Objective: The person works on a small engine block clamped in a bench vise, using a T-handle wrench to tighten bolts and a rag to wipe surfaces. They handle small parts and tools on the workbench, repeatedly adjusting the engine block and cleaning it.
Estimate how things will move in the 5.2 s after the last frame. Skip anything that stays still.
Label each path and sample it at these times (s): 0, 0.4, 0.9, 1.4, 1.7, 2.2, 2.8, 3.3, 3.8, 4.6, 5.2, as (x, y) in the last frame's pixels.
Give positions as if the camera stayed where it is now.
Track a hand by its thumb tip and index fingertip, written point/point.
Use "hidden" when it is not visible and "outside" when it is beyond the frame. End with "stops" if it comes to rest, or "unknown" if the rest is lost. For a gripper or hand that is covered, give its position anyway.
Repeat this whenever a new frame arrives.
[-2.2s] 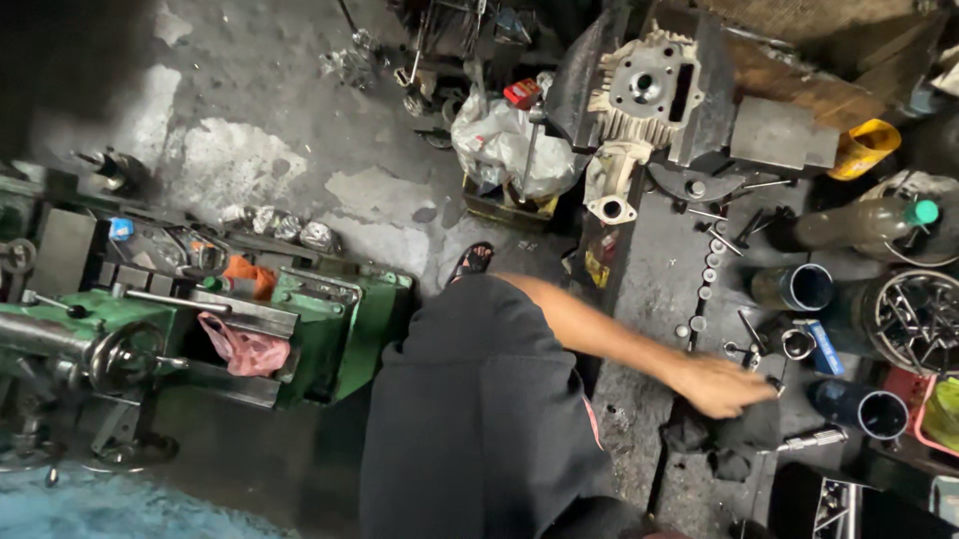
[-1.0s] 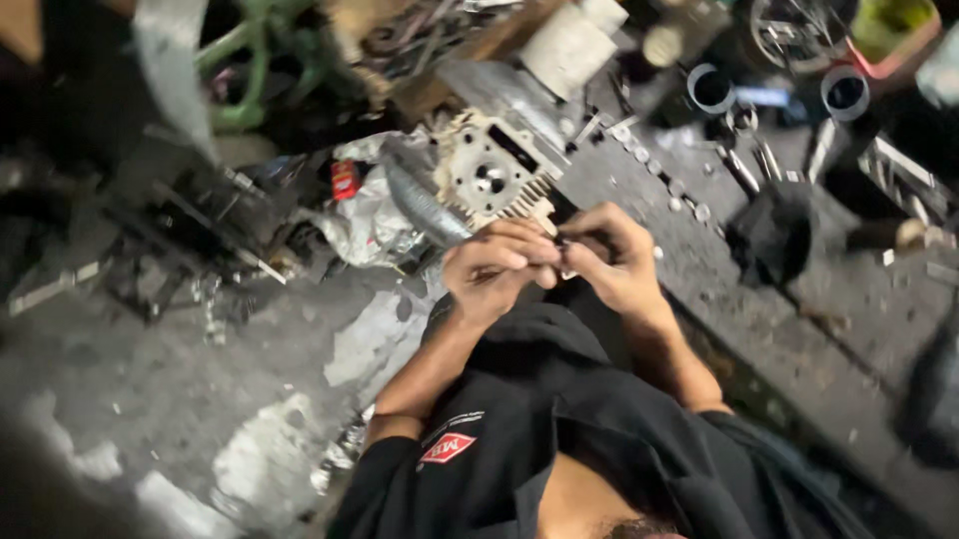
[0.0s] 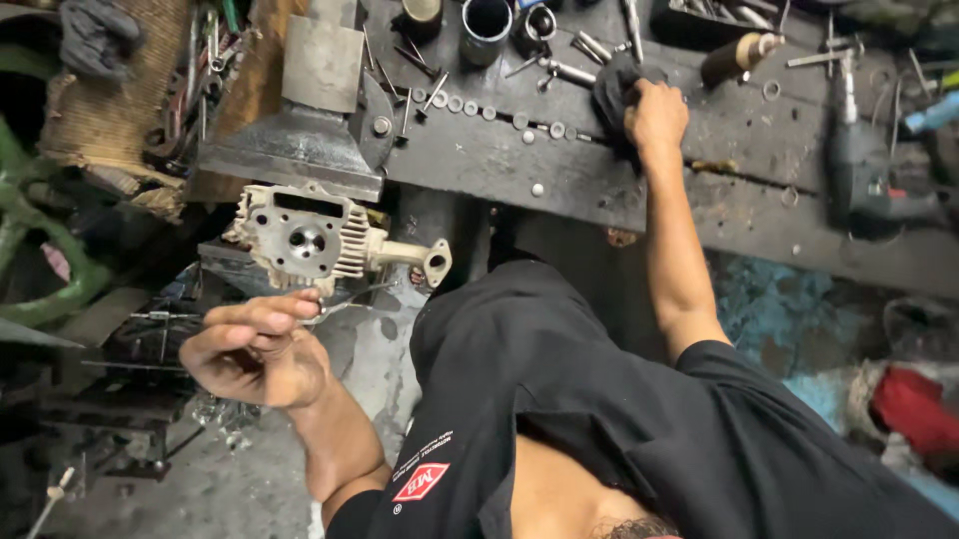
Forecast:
small engine valve with dark head: (315, 304) (453, 252) (479, 273) (387, 285) (446, 239) (450, 270) (446, 276) (455, 269) (451, 276) (465, 259) (385, 240)
left hand: (273, 354)/(243, 326) (411, 289)/(390, 281) (450, 297)/(436, 292) (372, 300)/(353, 291) (428, 261)/(421, 260) (451, 286)/(446, 288) (446, 283)/(432, 302) (462, 281)/(432, 293) (466, 294)/(421, 302) (462, 313)/(432, 322) (422, 358)/(422, 366)
right hand: (630, 103)/(634, 86) (522, 30)/(516, 11) (509, 31)/(503, 24) (540, 43)/(497, 18) (567, 147)/(445, 172) (536, 259)/(459, 203) (486, 295)/(450, 222) (504, 286)/(465, 181) (479, 267)/(471, 223) (475, 270)/(462, 243) (376, 245)/(379, 194)

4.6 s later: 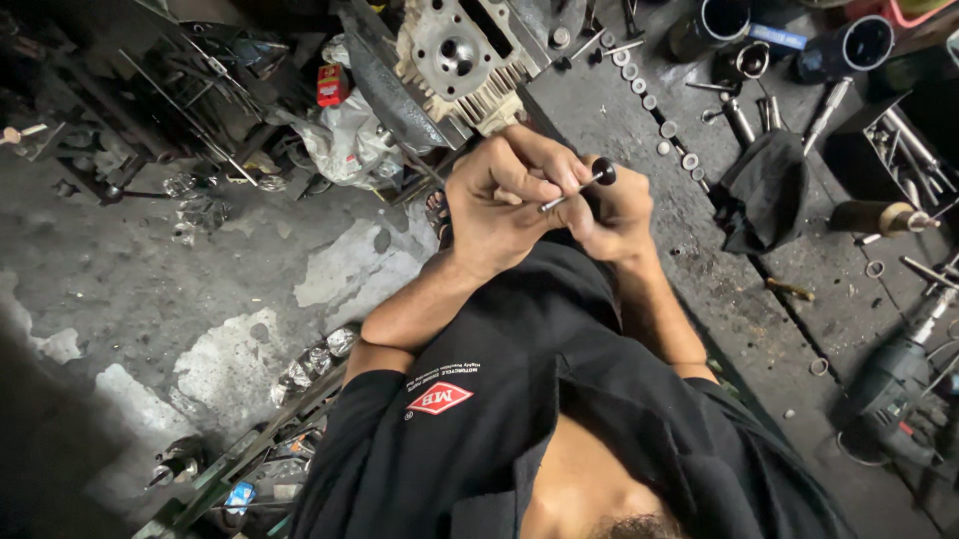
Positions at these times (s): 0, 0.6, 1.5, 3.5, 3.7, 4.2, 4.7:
small engine valve with dark head: (599, 174) (544, 105) (446, 54) (466, 65) stops
left hand: (577, 207)/(544, 195) (496, 227)/(494, 232) (461, 214)/(445, 235) (658, 237)/(662, 249) (640, 257)/(666, 259) (617, 243)/(663, 241) (623, 151)/(626, 140)
right hand: (565, 210)/(585, 171) (530, 105)/(564, 68) (491, 61)/(461, 42) (719, 75)/(741, 72) (706, 61)/(722, 49) (763, 15)/(735, 21) (820, 154)/(684, 79)

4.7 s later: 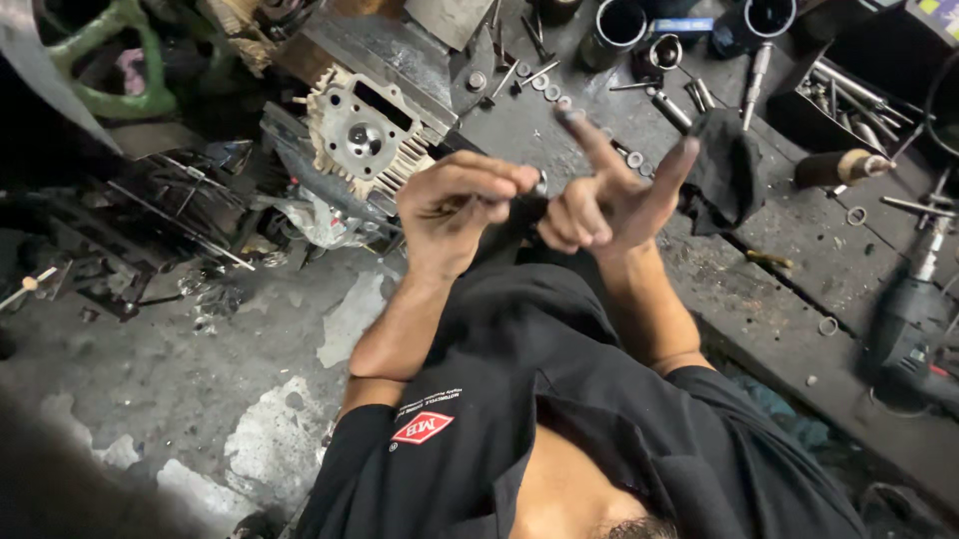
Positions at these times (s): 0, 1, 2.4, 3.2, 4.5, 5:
small engine valve with dark head: (536, 184) (536, 260) (504, 228) (495, 253) (472, 203) (406, 157)
left hand: (508, 203)/(511, 190) (515, 280)/(511, 279) (505, 255)/(470, 254) (498, 280)/(456, 261) (437, 242)/(422, 257) (371, 301)/(373, 311)
right hand: (710, 150)/(562, 113) (576, 255)/(556, 118) (557, 286)/(535, 213) (588, 82)/(619, 27) (481, 244)/(503, 205) (395, 161)/(425, 129)

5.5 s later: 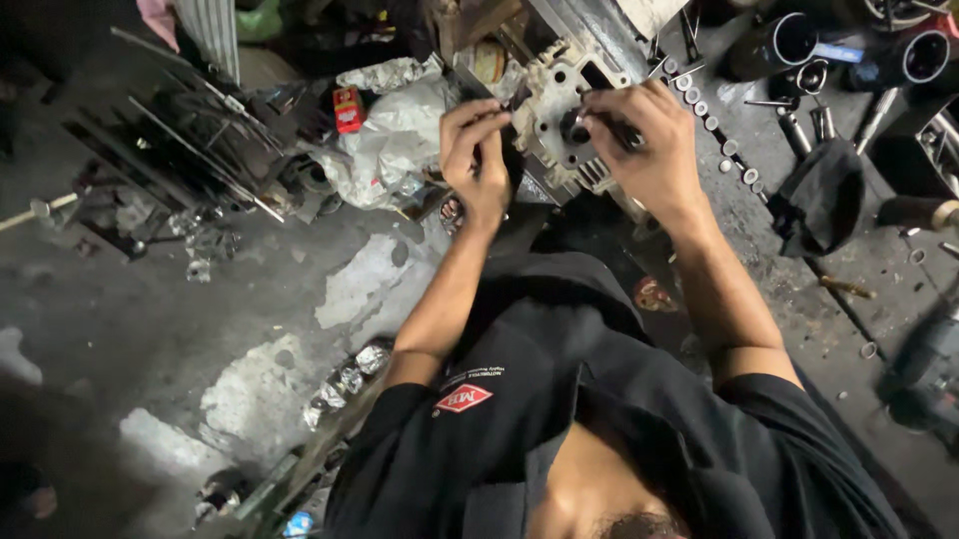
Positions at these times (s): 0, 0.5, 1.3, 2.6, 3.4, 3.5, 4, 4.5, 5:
dark metal T-handle wrench: hidden hidden hidden hidden (858, 145) (748, 176) (646, 182) (557, 187) (569, 177)
left hand: (493, 125)/(502, 119) (501, 125)/(503, 126) (584, 180)/(577, 156) (563, 146)/(541, 133) (605, 138)/(586, 109) (614, 162)/(592, 132) (600, 159)/(572, 101) (608, 154)/(587, 84) (590, 126)/(611, 98)
right hand: (589, 124)/(593, 109) (620, 156)/(584, 132) (615, 170)/(590, 156) (953, 212)/outside (902, 152)/(907, 127) (756, 151)/(732, 144) (588, 144)/(578, 119) (588, 142)/(564, 105) (607, 139)/(585, 115)

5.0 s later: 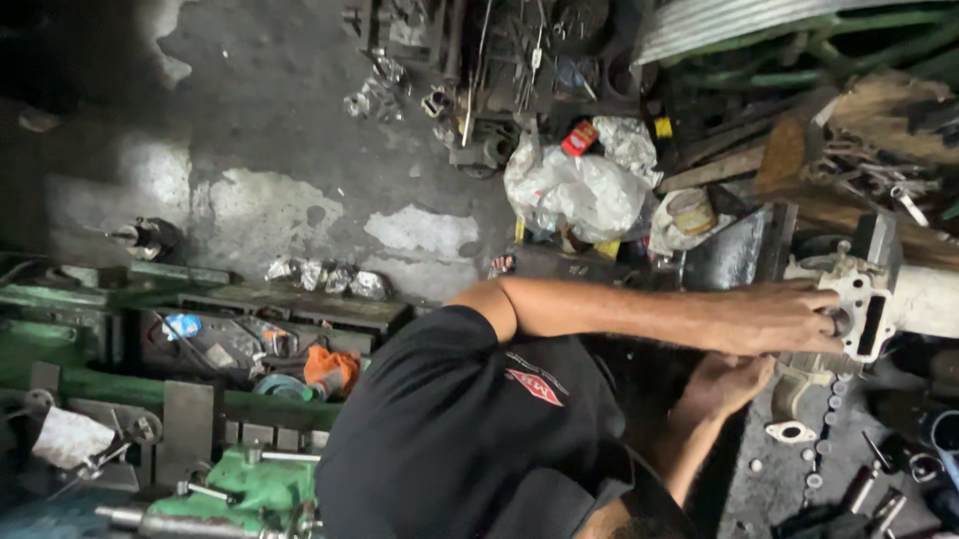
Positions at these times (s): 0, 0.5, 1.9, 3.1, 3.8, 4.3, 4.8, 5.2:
left hand: (793, 342)/(831, 344) (760, 344)/(804, 336) (753, 360)/(824, 338) (745, 351)/(803, 348) (758, 360)/(802, 356) (761, 351)/(798, 352) (756, 351)/(774, 352) (767, 354)/(796, 355)
right hand: (773, 361)/(771, 330) (756, 355)/(750, 343) (741, 358)/(735, 360) (739, 351)/(741, 339) (702, 334)/(696, 335) (697, 345)/(688, 344) (681, 348)/(679, 350) (700, 347)/(704, 341)

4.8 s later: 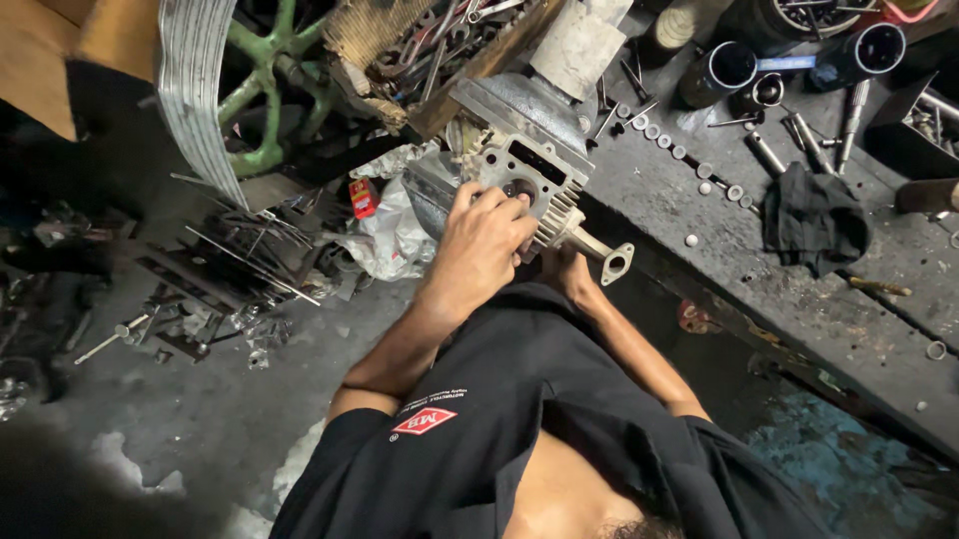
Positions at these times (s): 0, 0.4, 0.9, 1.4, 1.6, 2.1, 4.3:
plastic bottle with green cap: (673, 28) (673, 28) hidden hidden hidden hidden (633, 130)
left hand: (517, 253)/(521, 243) (518, 251)/(525, 233) (567, 286)/(572, 272) (551, 197)/(566, 201) (562, 209)/(558, 192) (555, 217)/(569, 205) (575, 230)/(570, 204)
right hand: (541, 247)/(541, 252) (545, 234)/(541, 227) (563, 240)/(555, 229) (552, 214)/(597, 168) (554, 165)/(599, 122) (554, 146)/(633, 111) (607, 149)/(611, 157)

